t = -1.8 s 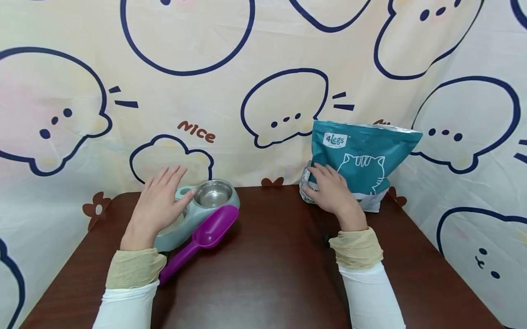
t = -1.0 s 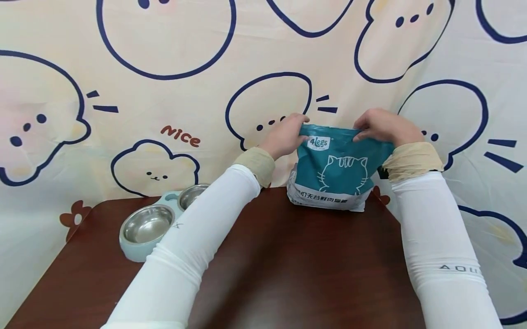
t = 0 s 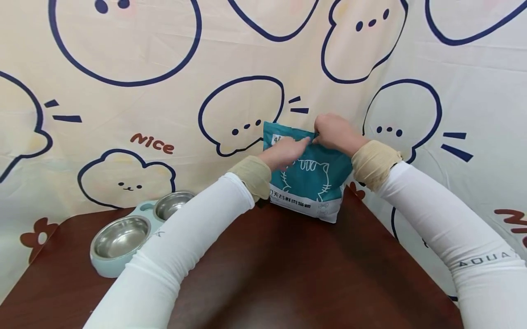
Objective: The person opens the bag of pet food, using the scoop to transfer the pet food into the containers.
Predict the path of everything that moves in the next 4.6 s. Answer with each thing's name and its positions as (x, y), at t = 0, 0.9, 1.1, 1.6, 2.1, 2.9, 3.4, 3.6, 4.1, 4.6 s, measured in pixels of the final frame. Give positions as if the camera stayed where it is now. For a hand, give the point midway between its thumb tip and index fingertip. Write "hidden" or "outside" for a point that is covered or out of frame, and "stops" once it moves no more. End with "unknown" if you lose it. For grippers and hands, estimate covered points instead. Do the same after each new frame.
teal and white pet food bag: (306, 176) (307, 186) stops
left hand: (294, 143) (293, 137) (300, 142) (303, 145) (309, 150) (309, 154) (304, 154) (306, 155) (298, 137) (293, 141)
right hand: (309, 140) (296, 143) (297, 145) (303, 143) (307, 152) (315, 152) (320, 149) (318, 149) (300, 140) (305, 139)

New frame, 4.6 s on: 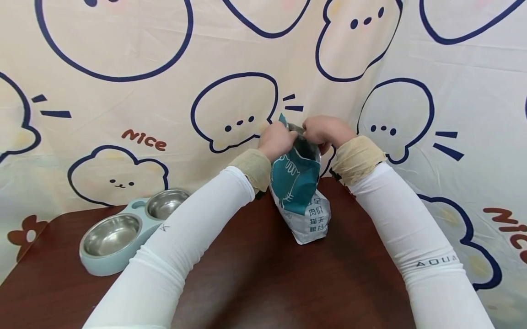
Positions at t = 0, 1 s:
left hand: (287, 139) (253, 143)
right hand: (299, 138) (322, 135)

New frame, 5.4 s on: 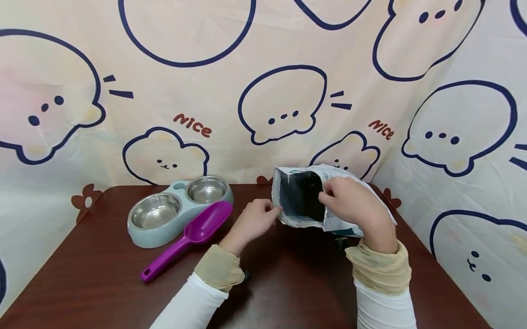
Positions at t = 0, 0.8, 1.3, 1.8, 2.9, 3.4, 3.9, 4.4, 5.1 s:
purple plastic scoop: (194, 235) (194, 235) (193, 235) (191, 233) (213, 211) (247, 203) (274, 196) (278, 200) (284, 200)
left hand: (274, 214) (175, 234) (170, 250) (168, 252) (192, 224) (218, 213) (248, 202) (254, 204) (266, 204)

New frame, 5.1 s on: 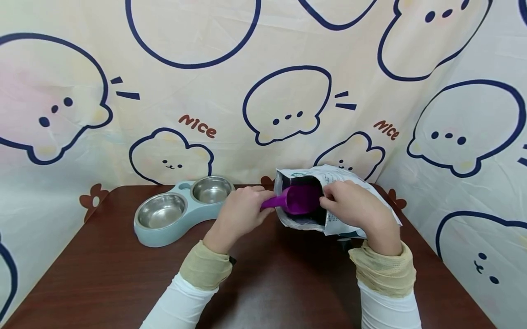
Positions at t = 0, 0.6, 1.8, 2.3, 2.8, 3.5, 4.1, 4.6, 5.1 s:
purple plastic scoop: (288, 200) (288, 199) (297, 208) (297, 211) (297, 213) (295, 210) (292, 210) (290, 209) (285, 207)
left hand: (270, 204) (272, 204) (282, 209) (284, 214) (284, 216) (275, 215) (270, 218) (266, 218) (259, 218)

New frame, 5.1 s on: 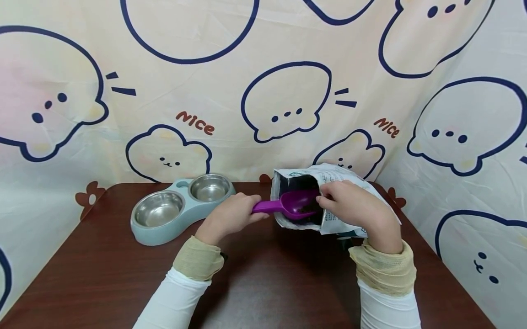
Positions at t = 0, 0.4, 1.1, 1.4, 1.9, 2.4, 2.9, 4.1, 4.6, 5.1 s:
purple plastic scoop: (284, 206) (281, 204) (262, 201) (241, 194) (206, 187) (187, 187) (185, 189) (188, 188) stops
left hand: (257, 216) (256, 215) (232, 215) (214, 209) (180, 203) (164, 205) (161, 205) (165, 197) (166, 194) (166, 189)

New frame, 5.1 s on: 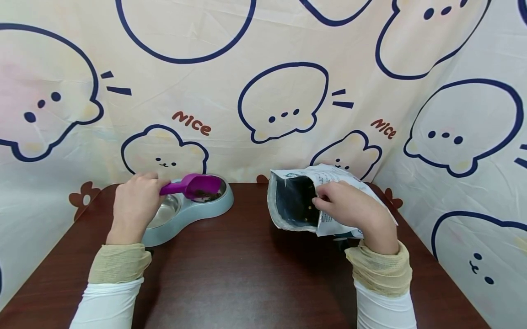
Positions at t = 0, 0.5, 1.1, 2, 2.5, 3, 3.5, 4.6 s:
purple plastic scoop: (187, 186) (184, 181) (191, 182) (220, 191) (241, 206) (253, 206) (273, 200) (282, 202)
left hand: (162, 189) (159, 181) (164, 188) (189, 204) (210, 215) (224, 214) (246, 203) (260, 202)

